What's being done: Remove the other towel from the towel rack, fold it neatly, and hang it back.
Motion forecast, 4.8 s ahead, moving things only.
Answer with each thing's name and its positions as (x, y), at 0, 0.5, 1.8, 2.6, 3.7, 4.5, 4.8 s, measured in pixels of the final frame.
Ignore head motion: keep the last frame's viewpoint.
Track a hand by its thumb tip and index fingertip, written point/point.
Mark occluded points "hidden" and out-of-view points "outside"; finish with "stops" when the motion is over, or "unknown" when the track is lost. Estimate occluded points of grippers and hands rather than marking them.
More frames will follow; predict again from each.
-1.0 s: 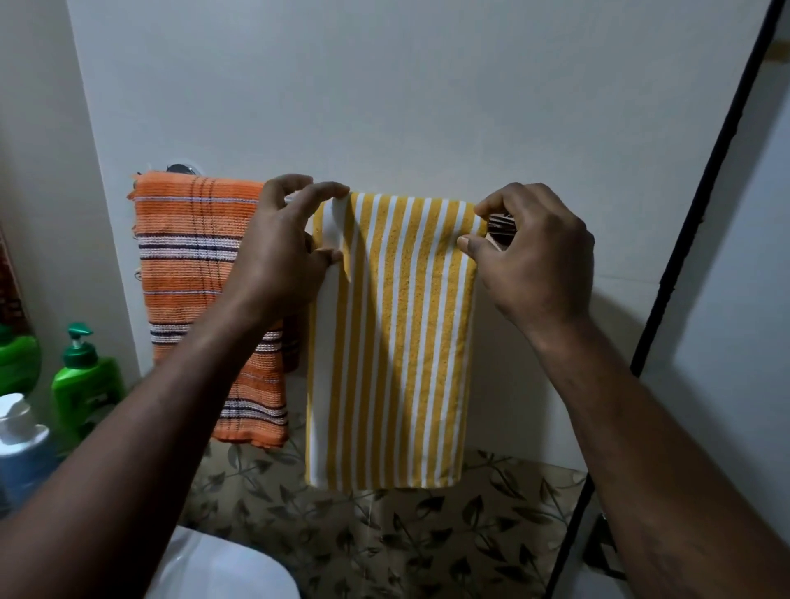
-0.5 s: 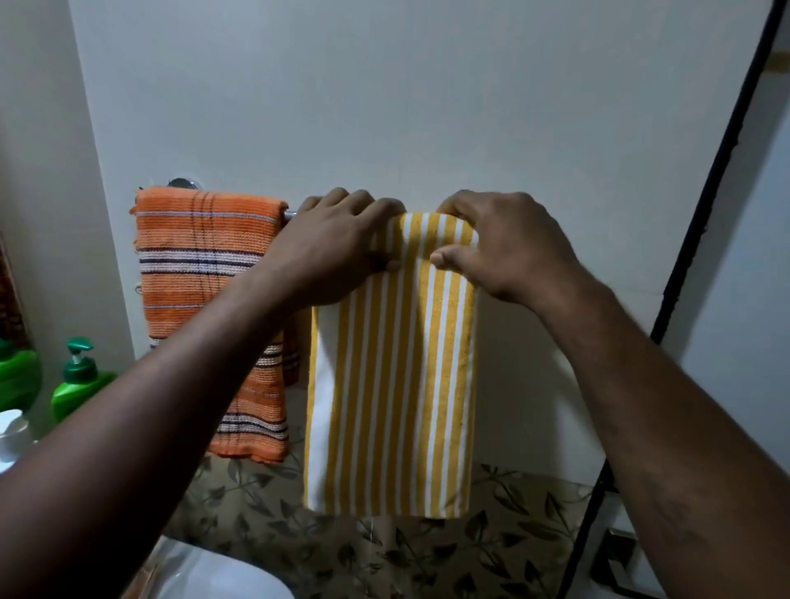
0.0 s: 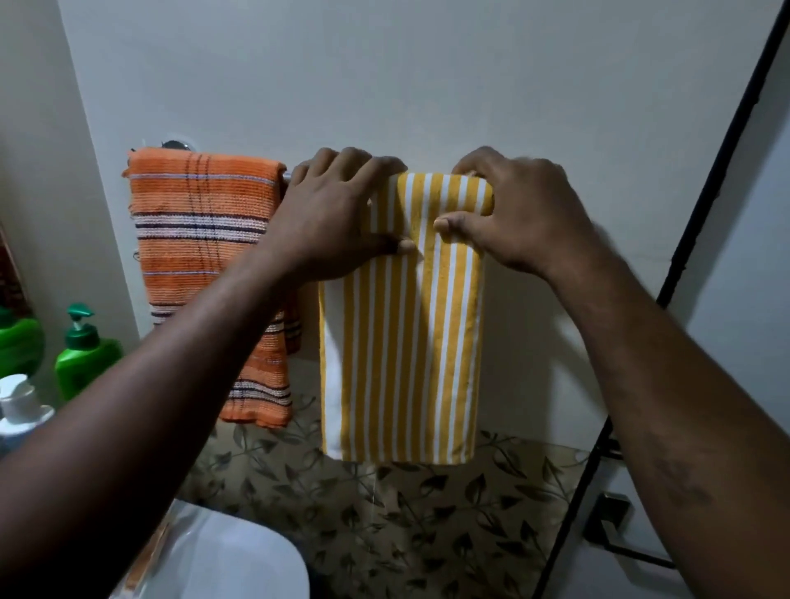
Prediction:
yellow and white striped towel: (402, 319) (401, 324) (398, 340) (404, 336) (401, 325) stops
left hand: (412, 239)/(399, 162) (334, 319)/(336, 327) (338, 372)/(362, 386) (334, 368)/(359, 366) (354, 422)/(354, 407) (359, 431)/(356, 414) (371, 443)/(375, 429)
right hand: (434, 218)/(461, 173) (432, 348)/(450, 340) (420, 414)/(424, 394) (423, 416)/(433, 390) (423, 445)/(446, 428) (408, 472)/(436, 456) (411, 496)/(420, 476)

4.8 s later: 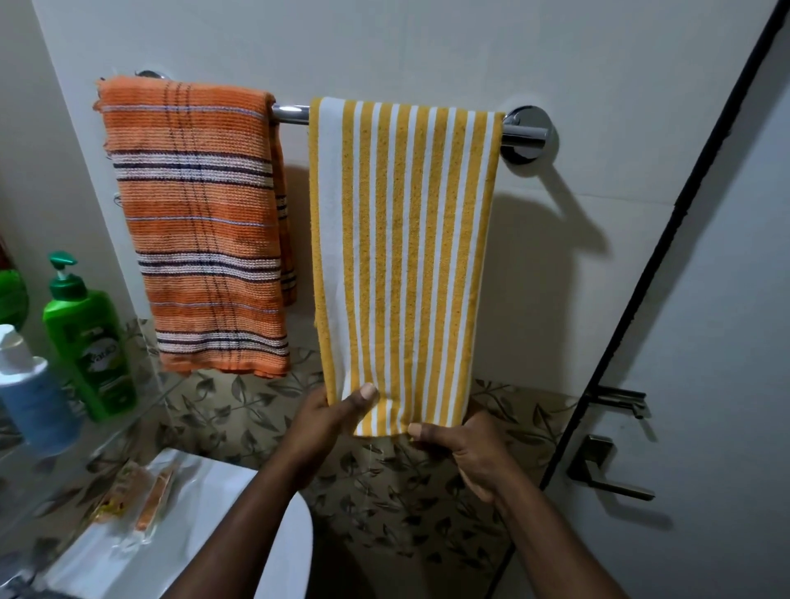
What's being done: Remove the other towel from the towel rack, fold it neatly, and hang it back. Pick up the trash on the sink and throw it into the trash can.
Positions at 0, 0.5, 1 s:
left hand: (370, 388)/(374, 376) (365, 389)/(359, 372) (319, 362)/(296, 340)
right hand: (409, 438)/(417, 420) (417, 424)/(420, 413) (474, 378)/(492, 371)

